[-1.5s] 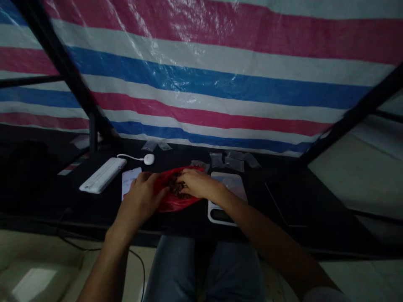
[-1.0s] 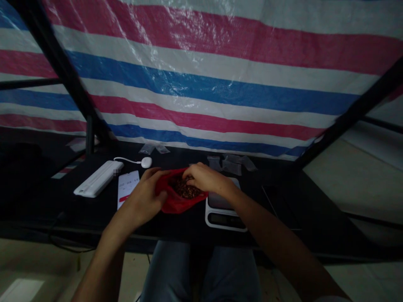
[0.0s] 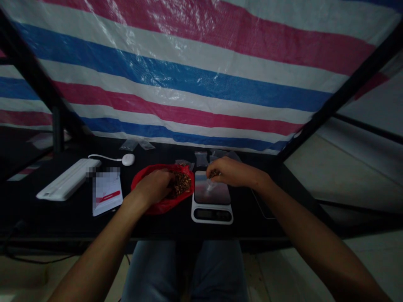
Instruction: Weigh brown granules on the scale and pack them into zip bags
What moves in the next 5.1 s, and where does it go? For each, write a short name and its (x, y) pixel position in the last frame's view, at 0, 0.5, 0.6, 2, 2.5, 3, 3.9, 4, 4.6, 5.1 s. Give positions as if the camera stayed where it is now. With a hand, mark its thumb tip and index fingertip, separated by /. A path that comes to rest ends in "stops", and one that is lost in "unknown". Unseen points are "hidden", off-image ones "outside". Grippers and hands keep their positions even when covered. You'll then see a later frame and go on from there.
small portion of brown granules: (212, 174) (213, 177) (212, 178) (212, 182) stops
left hand: (168, 187)/(174, 184) (170, 182)/(176, 184) (170, 180)/(177, 183) (214, 182)/(221, 177) (193, 177)/(198, 182) unknown
right hand: (213, 179)/(207, 182) (214, 183)/(209, 186) (213, 184)/(208, 186) (220, 180)/(214, 180) (223, 219)/(221, 218) (219, 191)/(215, 193) (176, 183)/(171, 183) (176, 183)/(172, 184) (184, 177)/(180, 180) (213, 181)/(210, 186)

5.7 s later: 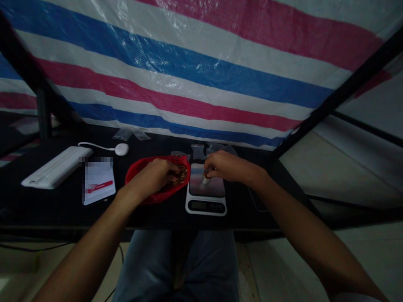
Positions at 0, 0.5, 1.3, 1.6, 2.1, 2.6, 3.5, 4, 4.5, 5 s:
left hand: (175, 178)/(183, 178) (173, 178)/(180, 179) (204, 175)/(212, 172) (204, 175)/(213, 172) (207, 174)/(214, 175) (209, 174)/(216, 174) (207, 174)/(210, 173) (172, 177)/(177, 175) (185, 153)/(185, 152) (204, 148)/(204, 139)
right hand: (207, 177)/(206, 177) (208, 172)/(204, 178) (209, 171)/(205, 171) (210, 170)/(206, 169) (213, 168)/(208, 168) (213, 174)/(210, 170) (214, 171)/(212, 173) (212, 152)/(209, 152) (199, 144)/(197, 146) (196, 144)/(202, 148)

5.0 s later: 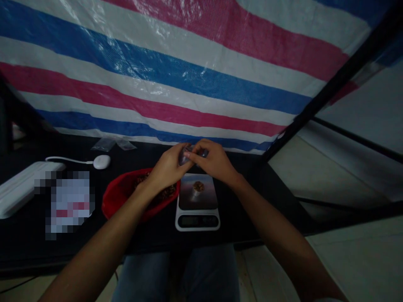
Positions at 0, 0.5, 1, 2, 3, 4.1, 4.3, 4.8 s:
small clear zip bag: (187, 155) (178, 183) (186, 187) (185, 170) (173, 172) hidden hidden (183, 160)
small portion of brown granules: (198, 186) (198, 186) (200, 182) (192, 165) hidden hidden hidden hidden
left hand: (193, 158)/(193, 148) (188, 192)/(188, 176) (193, 195)/(188, 185) (193, 179)/(194, 175) (185, 184)/(187, 183) (148, 198)/(152, 178) (141, 200)/(148, 182) (146, 192)/(154, 184)
right hand: (184, 154)/(191, 157) (205, 189)/(203, 178) (198, 190)/(198, 178) (188, 172)/(181, 164) (185, 167)/(185, 171) (185, 151)/(184, 153) (168, 164)/(165, 165) (157, 188)/(153, 187)

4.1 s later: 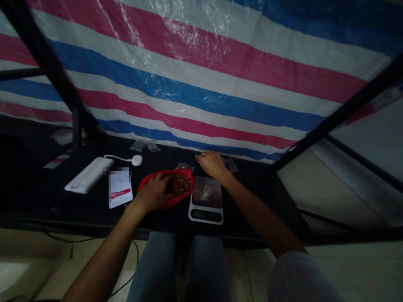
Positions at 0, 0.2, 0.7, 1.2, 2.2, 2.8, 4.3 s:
left hand: (170, 192)/(173, 177) (165, 193)/(170, 180) (169, 188)/(175, 182) (173, 188)/(178, 183) (179, 189)/(183, 184) (210, 189)/(212, 192) (171, 188)/(176, 181)
right hand: (200, 159)/(199, 160) (187, 169)/(184, 170) (177, 186)/(174, 185) (180, 181)/(176, 182) unknown

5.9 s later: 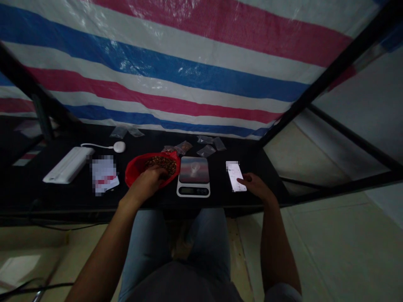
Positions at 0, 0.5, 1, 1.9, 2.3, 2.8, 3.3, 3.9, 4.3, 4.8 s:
left hand: (162, 179)/(168, 175) (183, 183)/(185, 182) (205, 207)/(207, 191) (203, 206)/(204, 190) (205, 211)/(206, 191) (192, 192)/(191, 187) (174, 171)/(175, 167) (164, 168)/(169, 169) (167, 166)/(174, 166) (195, 165)/(197, 170)
right hand: (236, 178)/(239, 178) (238, 182)/(242, 180) (238, 182)/(242, 180) (239, 181)/(240, 179) (239, 181)/(241, 179) (240, 180)/(240, 179) (230, 178)/(239, 176) (218, 173)/(220, 171) (218, 174)/(218, 174) (217, 174)/(217, 174)

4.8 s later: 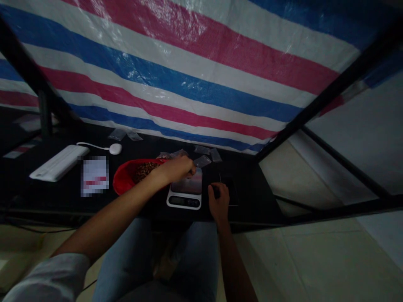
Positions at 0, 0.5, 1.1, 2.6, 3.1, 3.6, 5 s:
left hand: (188, 174)/(191, 180) (189, 176)/(194, 177) (179, 175)/(184, 173) (188, 173)/(191, 177) (159, 173)/(163, 173) unknown

